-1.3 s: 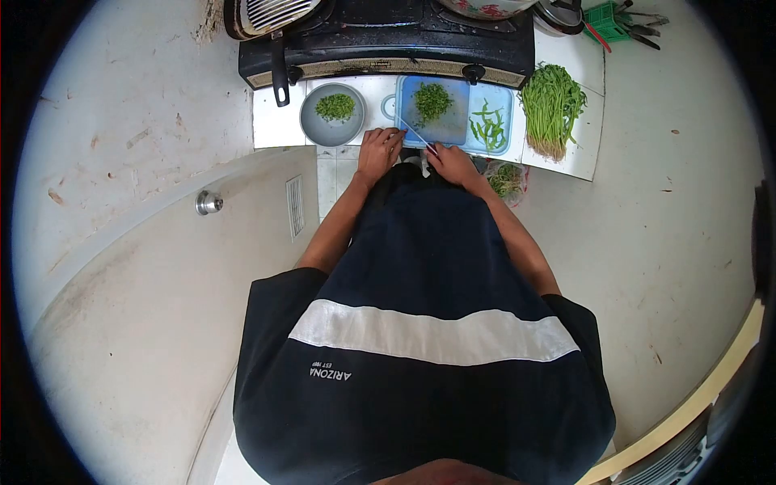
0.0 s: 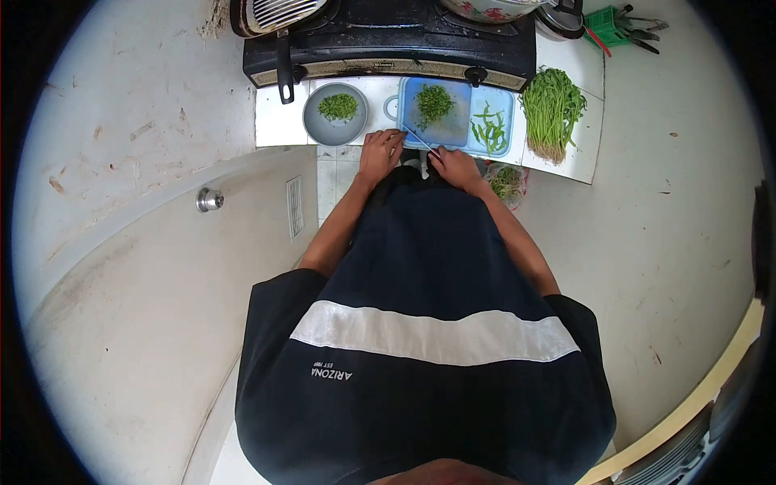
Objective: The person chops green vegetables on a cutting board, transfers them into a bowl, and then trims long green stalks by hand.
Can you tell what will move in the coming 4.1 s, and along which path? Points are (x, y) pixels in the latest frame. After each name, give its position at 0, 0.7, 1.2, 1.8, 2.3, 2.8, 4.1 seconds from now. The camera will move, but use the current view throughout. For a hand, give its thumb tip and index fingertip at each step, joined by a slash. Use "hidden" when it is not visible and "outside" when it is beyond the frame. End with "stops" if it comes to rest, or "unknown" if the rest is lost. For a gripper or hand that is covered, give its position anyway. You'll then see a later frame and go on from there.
red-handled kitchen knife: (427, 145) (446, 135) (422, 148) (447, 136) (503, 160) (531, 181) (552, 135)
short green stalk piece: hidden hidden hidden hidden hidden (497, 113) (513, 123)
left hand: (401, 145)/(405, 134) (417, 129)/(427, 107) (391, 127)/(384, 104) (416, 133)/(427, 112) (472, 125)/(476, 112) (497, 118)/(497, 110) (512, 121)/(511, 118)
right hand: (431, 157)/(441, 154) (450, 146)/(460, 145) (429, 160)/(440, 157) (449, 149)/(458, 148) (499, 171)/(503, 177) (527, 188)/(526, 198) (542, 143)/(535, 147)

